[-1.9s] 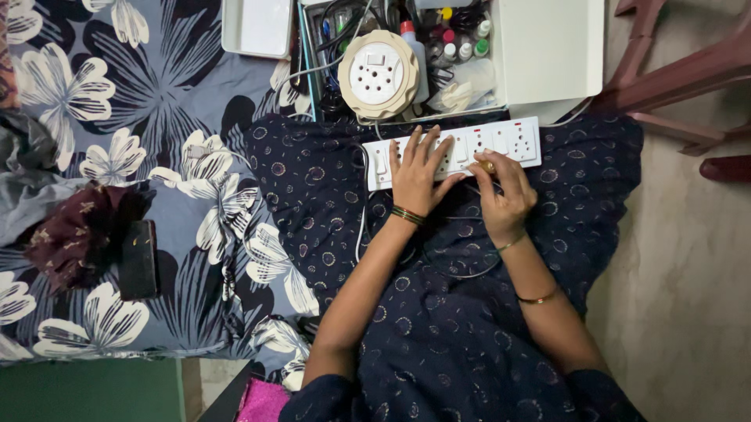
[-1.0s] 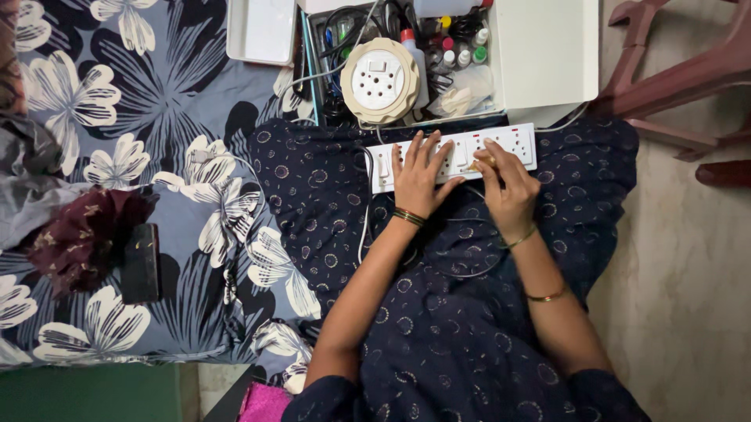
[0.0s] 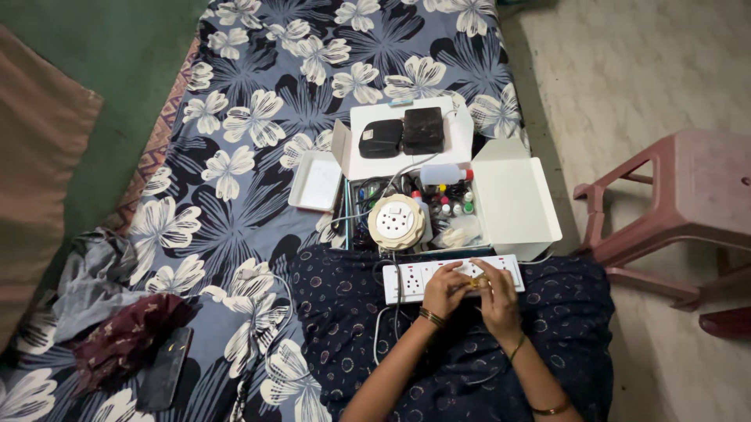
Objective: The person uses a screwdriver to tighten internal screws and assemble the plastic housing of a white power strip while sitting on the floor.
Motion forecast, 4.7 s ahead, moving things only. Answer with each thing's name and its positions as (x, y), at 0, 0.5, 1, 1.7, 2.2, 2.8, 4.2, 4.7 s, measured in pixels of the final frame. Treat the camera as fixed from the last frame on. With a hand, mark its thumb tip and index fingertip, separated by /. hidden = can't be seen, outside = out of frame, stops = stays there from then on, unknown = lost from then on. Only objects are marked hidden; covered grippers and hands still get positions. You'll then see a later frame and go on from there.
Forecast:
yellow screwdriver: (474, 281) (476, 273) (487, 279) (478, 277) (478, 280) (486, 266) (463, 272) (510, 277)
right hand: (481, 280)/(479, 262) (484, 274)/(478, 260) (478, 277)/(491, 271) (489, 281)/(490, 270) (488, 279)/(487, 269) (498, 269)/(505, 257) (476, 290)/(476, 272) (497, 281)/(511, 267)

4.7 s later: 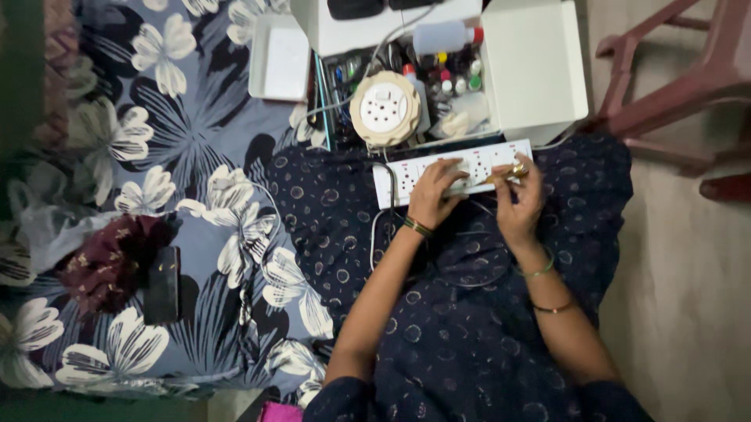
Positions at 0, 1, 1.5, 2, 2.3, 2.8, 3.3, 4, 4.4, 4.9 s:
yellow screwdriver: (510, 172) (489, 183) (485, 182) (479, 189) (486, 181) (471, 182) (459, 180) (448, 157) stops
left hand: (462, 198)/(464, 177) (464, 200)/(453, 181) (461, 200)/(452, 182) (461, 201)/(452, 181) (461, 201)/(451, 182) (458, 187)/(457, 181) (451, 183)/(449, 179) (455, 177)/(449, 171) stops
right hand: (496, 178)/(512, 160) (487, 187)/(505, 169) (480, 189)/(503, 170) (480, 192)/(487, 174) (496, 179)/(501, 162) (458, 196)/(477, 167) (457, 186)/(464, 175) stops

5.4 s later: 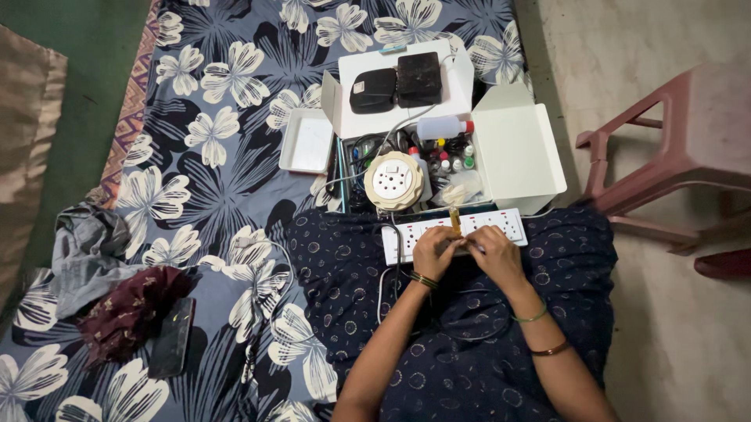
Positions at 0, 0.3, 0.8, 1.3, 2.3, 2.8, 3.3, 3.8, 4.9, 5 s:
white power strip: (454, 237) (454, 237) (451, 239) (454, 237) (343, 302) (317, 313) (327, 310) (355, 297) (352, 305) (354, 305)
yellow screwdriver: (455, 223) (455, 224) (454, 227) (414, 214) (277, 267) (319, 217) (349, 209) (398, 212) stops
left hand: (461, 242)/(457, 237) (461, 242)/(457, 237) (459, 245)/(455, 240) (420, 232)/(417, 226) (297, 288)/(292, 294) (324, 245)/(331, 236) (349, 239)/(357, 235) (378, 239)/(385, 240) (380, 238)/(390, 234) (381, 237)/(391, 234)
right hand: (469, 246)/(470, 239) (468, 247)/(468, 241) (528, 242)/(531, 239) (528, 232)/(526, 230) (425, 269)/(421, 270) (410, 292)/(407, 291) (396, 304)/(392, 300) (436, 287)/(433, 284) (421, 288)/(420, 281) (421, 288)/(420, 281)

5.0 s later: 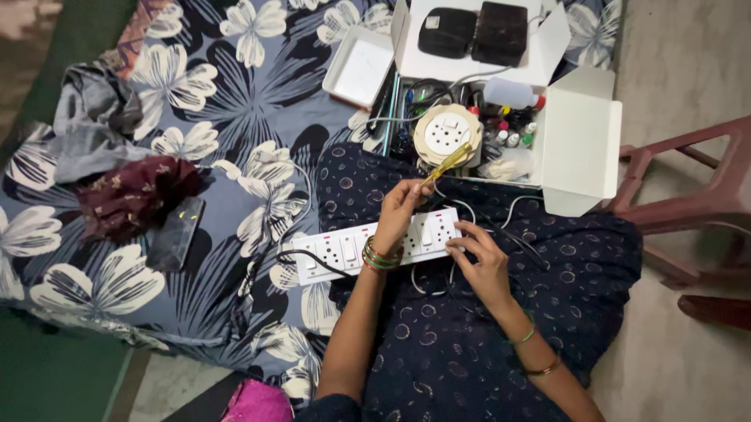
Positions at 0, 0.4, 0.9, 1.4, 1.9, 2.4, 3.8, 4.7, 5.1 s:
yellow screwdriver: (446, 165) (448, 163) (447, 162) (447, 163) (445, 161) (467, 178) (507, 239) (487, 257) (488, 257)
left hand: (418, 186)/(428, 185) (420, 185)/(431, 185) (418, 184)/(430, 186) (419, 185)/(430, 188) (417, 185)/(429, 186) (432, 197)/(443, 197) (454, 250)/(448, 241) (453, 250)/(450, 245) (453, 251)/(451, 246)
right hand: (450, 249)/(451, 242) (449, 246)/(453, 241) (451, 245)/(454, 239) (453, 248)/(454, 241) (455, 248)/(459, 238) (477, 229)/(477, 213) (508, 237)/(496, 234) (479, 257)/(483, 246) (480, 258)/(484, 246)

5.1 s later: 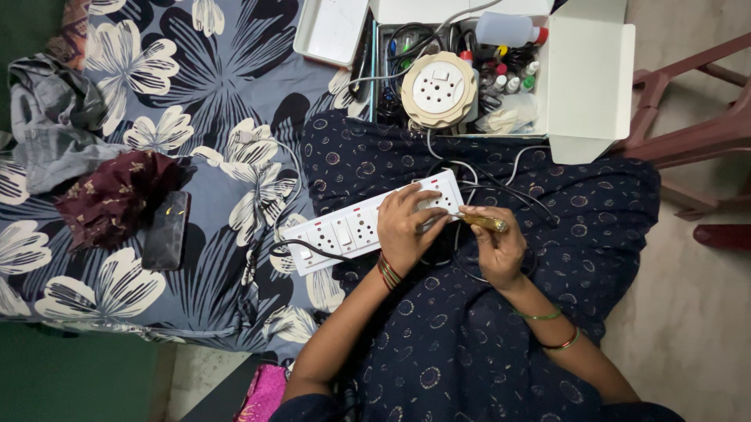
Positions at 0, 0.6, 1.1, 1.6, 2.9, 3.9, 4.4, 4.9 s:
left hand: (445, 218)/(442, 213) (446, 217)/(443, 213) (445, 217)/(442, 213) (445, 216)/(441, 209) (448, 209)/(443, 203) (447, 206)/(444, 200) stops
right hand: (474, 223)/(477, 210) (479, 220)/(482, 208) (475, 220)/(480, 207) (470, 218)/(488, 203) (469, 214)/(474, 205) (461, 216)/(471, 211) (458, 216)/(475, 210) (460, 209)/(468, 198)

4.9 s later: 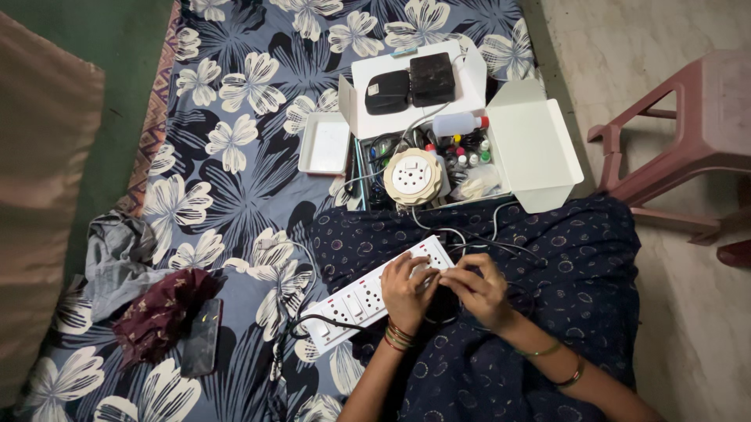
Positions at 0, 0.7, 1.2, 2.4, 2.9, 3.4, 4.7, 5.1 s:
white power strip: (377, 295) (376, 296) (378, 296) (385, 304) (397, 342) (395, 349) stops
yellow screwdriver: (458, 275) (455, 271) (454, 271) (455, 259) (446, 261) (447, 287) (439, 289) (443, 281)
left hand: (437, 275)/(432, 270) (438, 276)/(433, 272) (440, 275)/(434, 272) (422, 312)/(378, 264) (432, 335)/(387, 298) (437, 317)/(390, 279) (436, 318)/(392, 281) (431, 311)/(395, 283)
right hand: (444, 278)/(445, 266) (451, 275)/(444, 263) (451, 277)/(453, 257) (449, 260)/(444, 256) (439, 268)/(438, 265) (437, 292)/(439, 283) (428, 293)/(433, 284) (430, 295)/(436, 282)

